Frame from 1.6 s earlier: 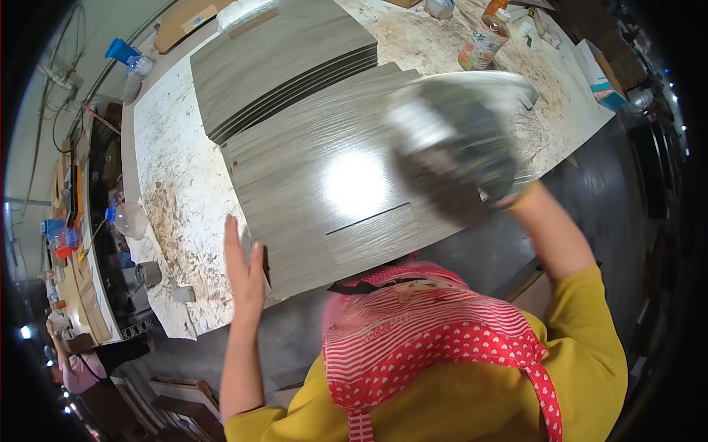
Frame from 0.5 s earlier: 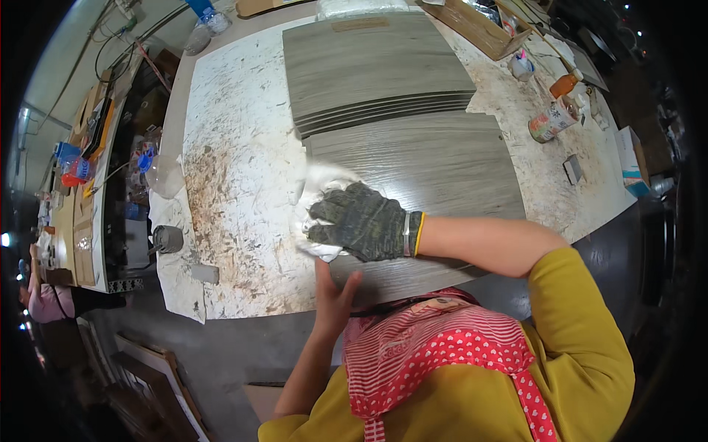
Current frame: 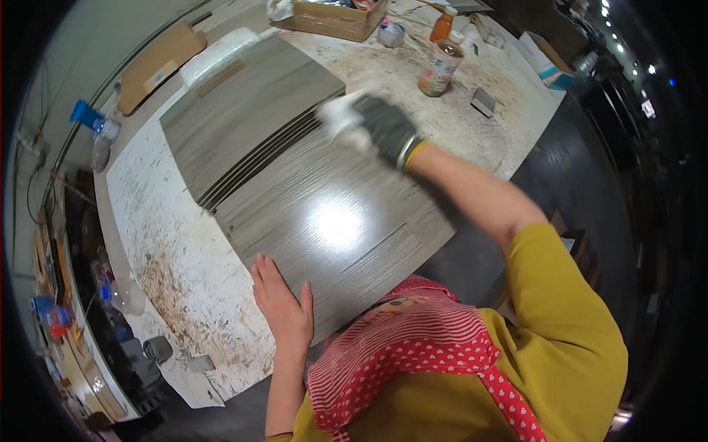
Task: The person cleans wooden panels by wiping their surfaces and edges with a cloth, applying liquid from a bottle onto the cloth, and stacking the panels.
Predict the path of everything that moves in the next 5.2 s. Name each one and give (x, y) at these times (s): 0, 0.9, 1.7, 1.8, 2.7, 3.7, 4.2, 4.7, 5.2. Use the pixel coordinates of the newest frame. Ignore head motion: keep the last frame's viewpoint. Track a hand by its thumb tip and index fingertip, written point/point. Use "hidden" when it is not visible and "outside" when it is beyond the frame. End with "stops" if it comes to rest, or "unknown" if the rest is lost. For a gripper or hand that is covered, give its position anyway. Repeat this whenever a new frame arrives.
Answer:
grey wood-grain panel with handle slot: (330, 221) (330, 221) (330, 221) (330, 221) (356, 147) (314, 142) (317, 178) (266, 195) (332, 183)
white wiping cloth: (343, 119) (421, 143) (423, 204) (487, 170) (475, 148) (483, 69) (556, 34) (310, 58) (151, 341)
left hand: (305, 286)/(269, 260) (312, 233)/(295, 205) (304, 233)/(289, 206) (327, 256)/(312, 231) (272, 230)/(255, 197) (217, 233)/(117, 188) (217, 279)/(186, 269) (174, 267)/(159, 264) (209, 277)/(167, 246)
right hand: (352, 136)/(352, 127) (441, 164)/(430, 149) (445, 217)/(434, 201) (485, 181)/(482, 169) (485, 151)/(481, 133) (510, 83)/(492, 56) (562, 67)/(560, 37) (349, 80)/(315, 11) (184, 334)/(151, 303)

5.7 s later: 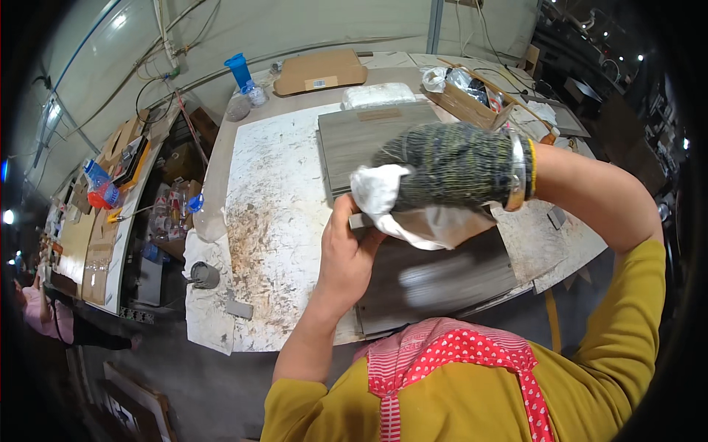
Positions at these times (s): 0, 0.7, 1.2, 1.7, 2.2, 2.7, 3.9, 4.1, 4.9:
grey wood-grain panel with handle slot: (426, 238) (439, 232) (441, 203) (431, 224) (424, 202) (443, 185) (552, 154) (534, 168) (523, 203)
white wiping cloth: (393, 204) (380, 202) (376, 128) (324, 183) (399, 92) (519, 120) (557, 152) (575, 166) (440, 241)
left hand: (385, 227)/(373, 191) (373, 217)/(367, 182) (379, 189)/(374, 176) (375, 187)/(366, 165) (382, 178)/(367, 163) (378, 177)/(364, 161) (529, 160)/(519, 128) (480, 187)/(484, 153) (375, 225)/(368, 187)
right hand: (409, 212)/(398, 199) (391, 197)/(381, 197) (395, 147)/(383, 136) (353, 178)/(333, 160) (407, 136)/(384, 88) (511, 120)/(507, 105) (557, 169)/(555, 130) (574, 182)/(572, 140) (476, 266)/(464, 207)

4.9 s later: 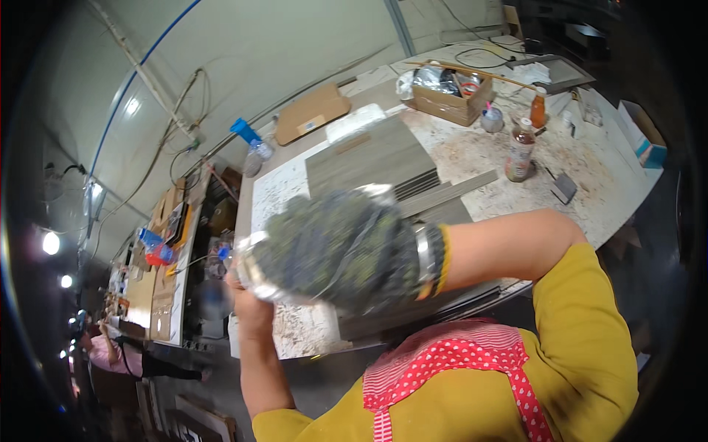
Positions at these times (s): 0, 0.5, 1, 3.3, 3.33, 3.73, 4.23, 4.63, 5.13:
grey wood-grain panel with handle slot: (415, 210) (342, 215) (328, 196) (348, 185) (352, 190) (387, 185) (406, 204) (357, 242) (299, 264)
white wiping cloth: (257, 271) (484, 135) (419, 172) (438, 164) (444, 169) (468, 180) (461, 222) (432, 217) (430, 194)
left hand: (267, 260)/(258, 237) (235, 264)/(225, 253) (230, 242)/(215, 224) (220, 239)/(234, 217) (223, 237)/(236, 216) (360, 167)/(329, 119) (396, 195)/(379, 183) (243, 273)/(235, 269) (214, 325)/(199, 306)
right hand: (325, 284)/(282, 244) (492, 134)/(485, 110) (417, 170)/(413, 146) (433, 164)/(429, 129) (437, 170)/(433, 134) (463, 183)/(462, 147) (460, 221)/(458, 225) (440, 228)/(430, 203) (427, 192)/(420, 178)

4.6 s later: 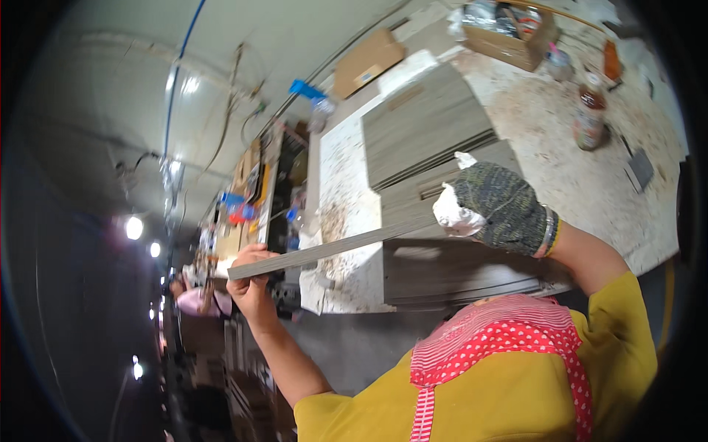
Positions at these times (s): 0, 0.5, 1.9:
grey wood-grain panel with handle slot: (360, 241) (316, 254) (449, 236)
white wiping cloth: (455, 208) (464, 174) (539, 194)
left hand: (262, 270)/(262, 262) (253, 300)/(246, 284) (475, 292)/(480, 284)
right hand: (464, 221)/(453, 193) (458, 174)/(455, 153) (526, 184)/(517, 182)

